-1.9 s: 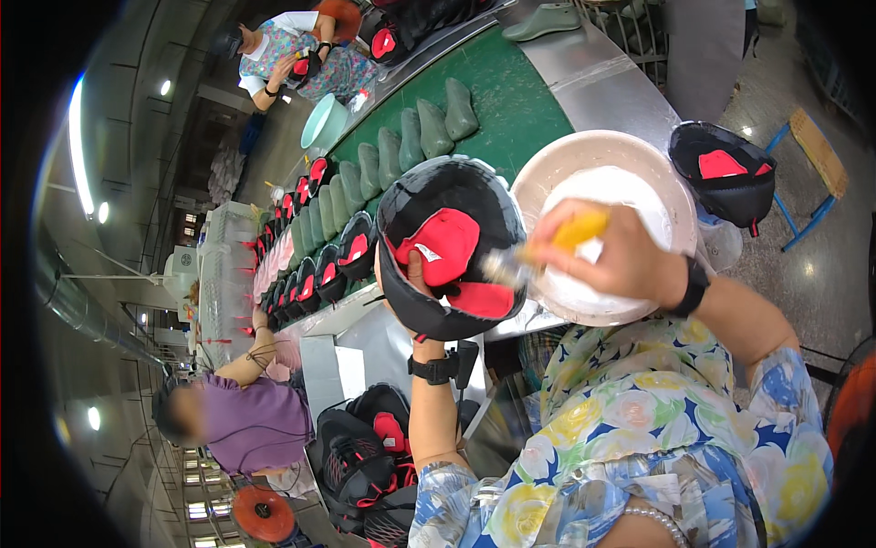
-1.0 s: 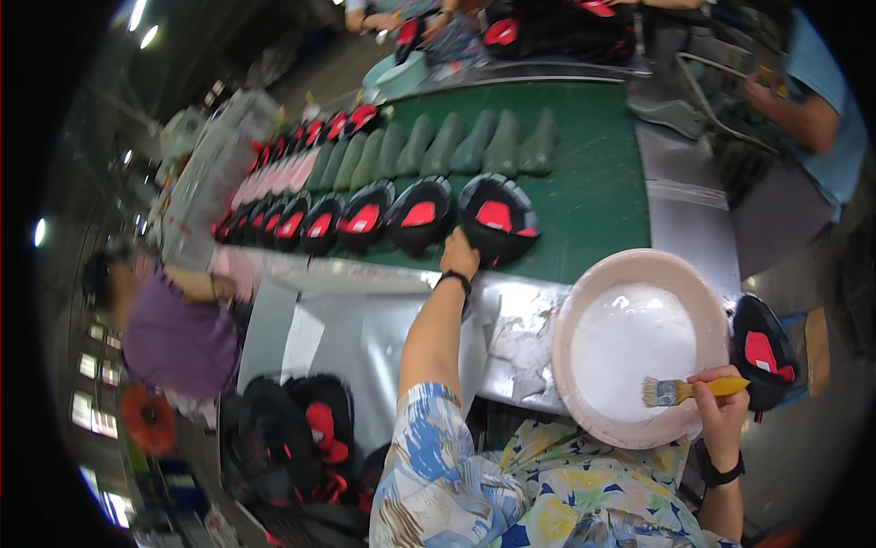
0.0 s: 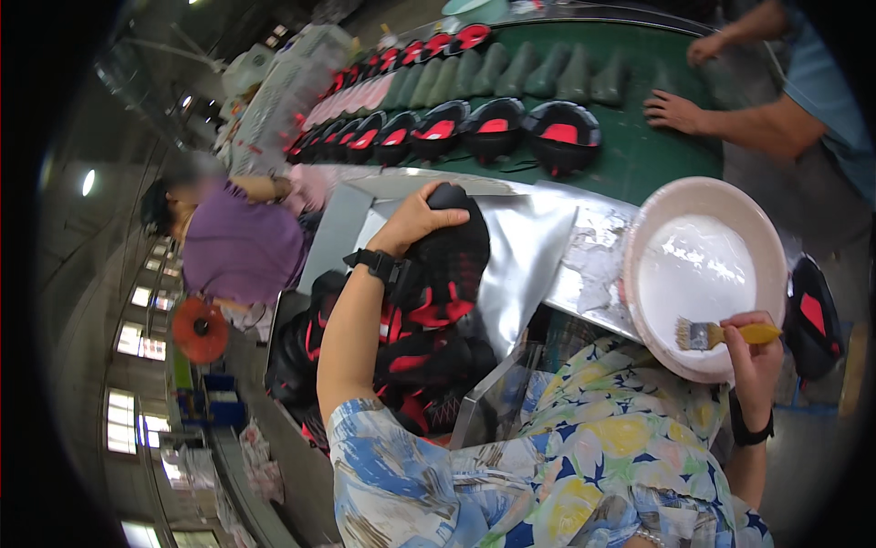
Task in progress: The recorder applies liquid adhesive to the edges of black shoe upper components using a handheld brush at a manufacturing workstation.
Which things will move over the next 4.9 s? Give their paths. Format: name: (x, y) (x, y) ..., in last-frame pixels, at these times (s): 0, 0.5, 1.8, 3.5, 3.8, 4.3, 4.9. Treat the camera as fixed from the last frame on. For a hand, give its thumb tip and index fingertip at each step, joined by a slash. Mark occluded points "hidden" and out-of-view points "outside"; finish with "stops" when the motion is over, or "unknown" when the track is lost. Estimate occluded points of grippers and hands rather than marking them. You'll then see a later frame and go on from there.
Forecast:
yellow-handled glue brush: (725, 334) (740, 315) (724, 319) (708, 323) (719, 322) (718, 324) (728, 324)
black shoe upper with red lining: (449, 236) (507, 258) (518, 255) (345, 119) (486, 163) stops
black shoe upper with red lining: hidden hidden (475, 315) (454, 177) (366, 255) (541, 273) (549, 280)
left hand: (466, 222)/(458, 197) (478, 280)/(491, 241) (456, 250)/(406, 207) (267, 144)/(281, 140) (288, 179)/(303, 182) (411, 170)/(412, 184) (553, 238)/(538, 222)
right hand: (730, 330)/(732, 327) (744, 311)/(747, 311) (726, 315)/(730, 314) (713, 321)/(718, 318) (720, 321)/(725, 320) (719, 322)/(725, 320) (728, 322)/(735, 317)

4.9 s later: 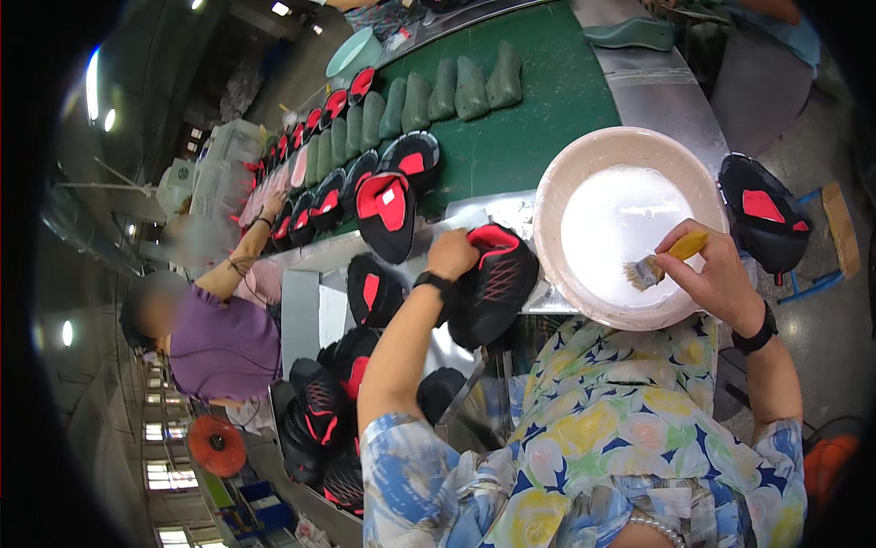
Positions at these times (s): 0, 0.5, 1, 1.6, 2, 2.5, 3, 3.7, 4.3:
yellow-handled glue brush: (667, 259) (626, 209) (654, 201) (666, 145) (664, 148) (625, 192) (663, 172) (632, 200) (663, 190)
black shoe upper with red lining: (490, 284) (491, 300) (434, 242) (520, 201) (524, 180) (534, 165) (516, 201) (540, 255) (443, 176)
left hand: (481, 243)/(465, 234) (503, 323)/(487, 279) (400, 230)/(395, 198) (484, 179)/(474, 153) (482, 174)/(451, 145) (486, 175)/(455, 147) (484, 195)/(491, 181) (525, 232)/(528, 219) (431, 191)/(415, 176)
right hand: (666, 257)/(672, 249) (616, 218)/(628, 213) (642, 214)/(647, 202) (652, 155)/(667, 147) (647, 146)/(667, 149) (617, 182)/(625, 188) (658, 179)/(663, 167) (619, 201)/(633, 192) (662, 189)/(669, 184)

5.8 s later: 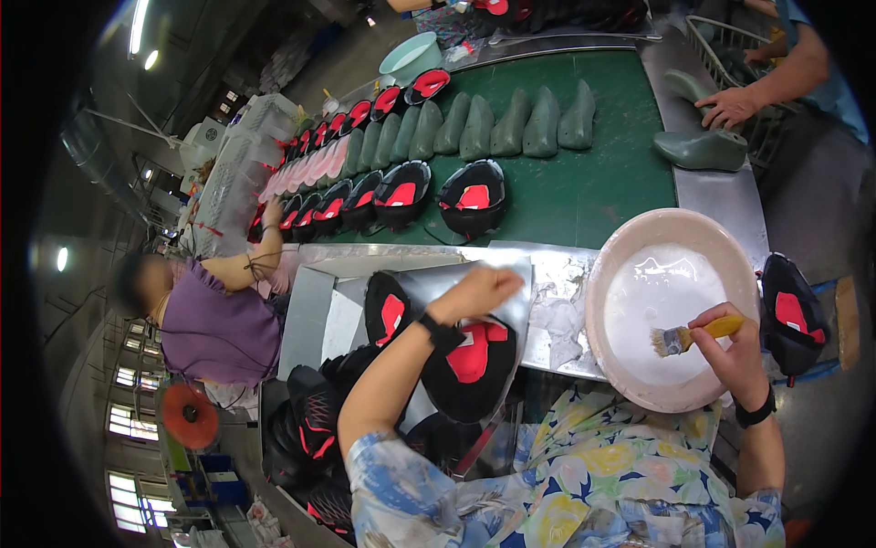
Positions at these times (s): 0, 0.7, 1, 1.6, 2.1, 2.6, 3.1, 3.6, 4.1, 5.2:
yellow-handled glue brush: (695, 333) (687, 331) (707, 328) (687, 339) (699, 348) (626, 311) (700, 255) (685, 279) (713, 292) (678, 267)
black shoe upper with red lining: (469, 364) (469, 364) (469, 364) (447, 296) (512, 332) (448, 303) (546, 291) (597, 257) (573, 279) (546, 314)
left hand: (518, 294)/(518, 285) (407, 256)/(410, 250) (455, 288)/(466, 261) (432, 324)/(434, 306) (495, 355)/(511, 314) (436, 281)/(431, 247) (530, 256)/(526, 217) (556, 246)/(553, 216) (559, 254)/(558, 231) (531, 274)/(534, 244)
right hand: (697, 333)/(701, 328) (688, 333)/(692, 328) (708, 327)/(709, 321) (690, 339)/(694, 333) (698, 347)/(704, 341) (627, 321)/(636, 310) (695, 266)/(699, 255) (683, 272)/(685, 278) (711, 294)/(714, 278) (659, 282)/(675, 271)

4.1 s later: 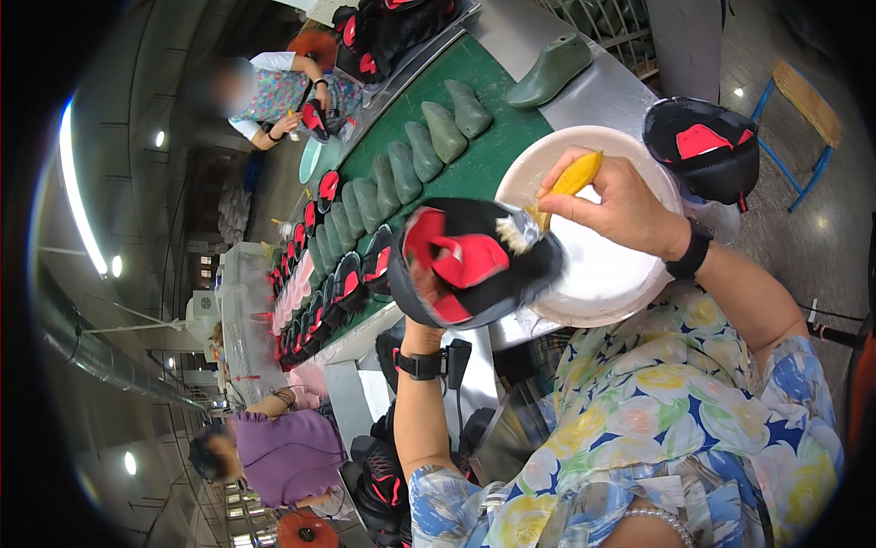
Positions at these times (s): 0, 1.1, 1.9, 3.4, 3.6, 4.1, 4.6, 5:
yellow-handled glue brush: (550, 201) (506, 205) (629, 234) (587, 253) (599, 233) (559, 260) (516, 172) (535, 191)
black shoe upper with red lining: (472, 263) (470, 302) (414, 233) (379, 251) stops
black shoe upper with red lining: (396, 360) (396, 360) (396, 360) (479, 298) (487, 304) (413, 303) (450, 273) (448, 243)
left hand: (448, 252)/(447, 233) (435, 280)/(433, 255) (400, 267)/(389, 258) (501, 316)/(486, 274) (493, 310)/(494, 278) (390, 298)/(370, 276) (423, 270)/(415, 239) (434, 254)/(407, 232)
right hand: (543, 206)/(547, 188) (496, 229)/(508, 210) (626, 228)/(627, 224) (581, 256)/(591, 242) (593, 238)/(607, 226) (563, 271)/(562, 259) (509, 186)/(529, 170) (522, 181)/(545, 185)

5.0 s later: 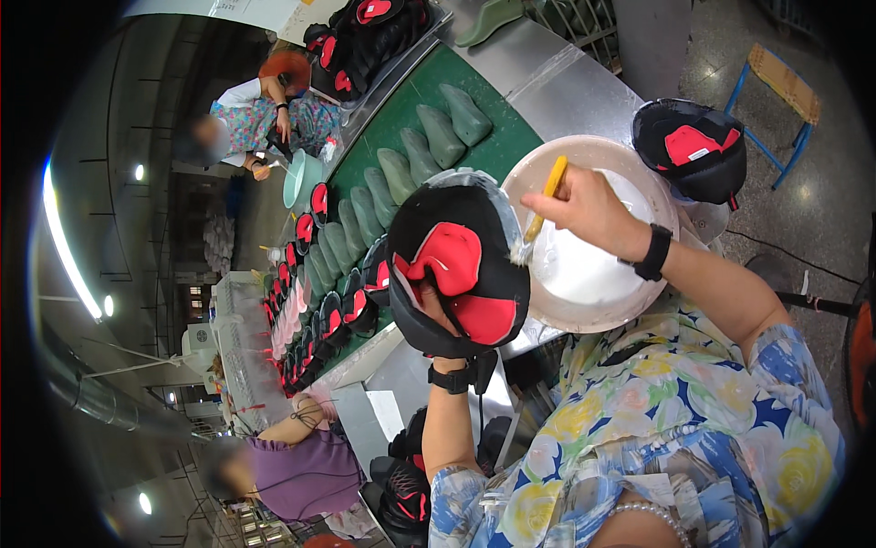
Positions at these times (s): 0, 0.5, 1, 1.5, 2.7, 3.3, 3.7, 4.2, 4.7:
yellow-handled glue brush: (539, 210) (532, 229) (468, 282) (500, 227) (611, 217) (586, 259) (608, 258) (606, 234) (559, 266)
black shoe upper with red lining: (457, 263) (435, 267) (528, 327) (498, 310) (376, 274) stops
black shoe upper with red lining: hidden hidden hidden hidden hidden (432, 399) (493, 379) (476, 376) (478, 374)
left hand: (444, 275)/(415, 256) (422, 278)/(387, 255) (504, 293)/(499, 266) (466, 303)/(461, 270) (393, 301)/(384, 292) (426, 388)/(418, 384) (466, 292)/(465, 293) (488, 424)/(463, 368) (473, 404)/(471, 362)
right hand: (528, 203)/(547, 203) (523, 231)/(532, 221) (475, 300)/(467, 284) (506, 248)/(511, 226) (609, 212)/(610, 207) (584, 254)/(585, 244) (608, 253)/(611, 244) (603, 227)/(603, 218) (557, 281)/(560, 266)

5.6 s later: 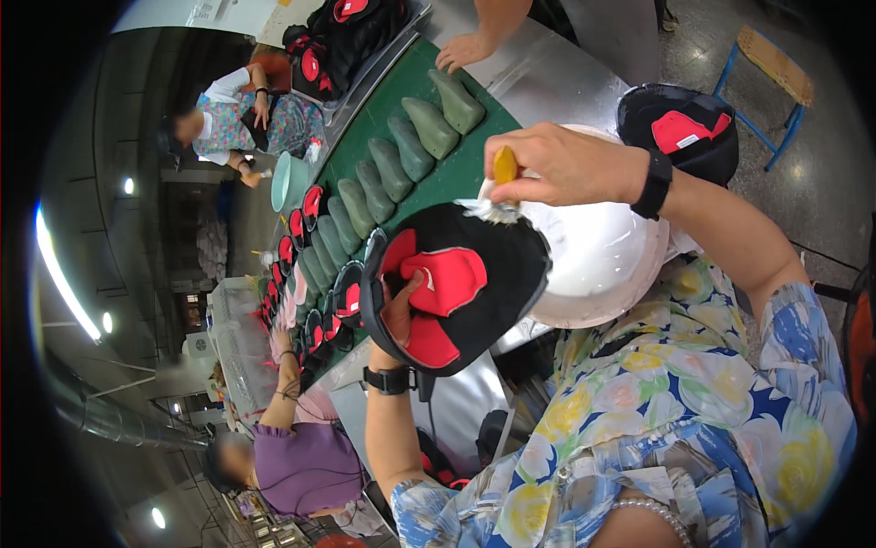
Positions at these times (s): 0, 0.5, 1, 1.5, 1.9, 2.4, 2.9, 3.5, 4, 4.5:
yellow-handled glue brush: (502, 184) (529, 206) (520, 206) (468, 259) (492, 225) (544, 188) (581, 199) (574, 222) (583, 250) (585, 226)
black shoe upper with red lining: (454, 288) (447, 252) (439, 271) (509, 317) (497, 303) (412, 260) (401, 254) (391, 267) stops
black shoe upper with red lining: hidden hidden hidden hidden hidden hidden hidden (412, 501) (417, 359) (410, 351)
left hand: (425, 274)/(412, 247) (403, 262)/(378, 257) (404, 266)/(403, 253) (501, 304)/(491, 272) (480, 295)/(475, 269) (401, 276)/(392, 268) (409, 294)/(391, 282) (418, 456)/(411, 459) (449, 342)/(421, 340) (471, 421)/(470, 384)
right hand: (498, 198)/(509, 176) (514, 199)/(532, 199) (514, 210)/(525, 193) (476, 274)/(475, 259) (494, 245)/(501, 220) (546, 188)/(549, 176) (583, 191)/(584, 186) (574, 209)/(573, 205) (580, 240)/(580, 235) (583, 217)/(585, 211)

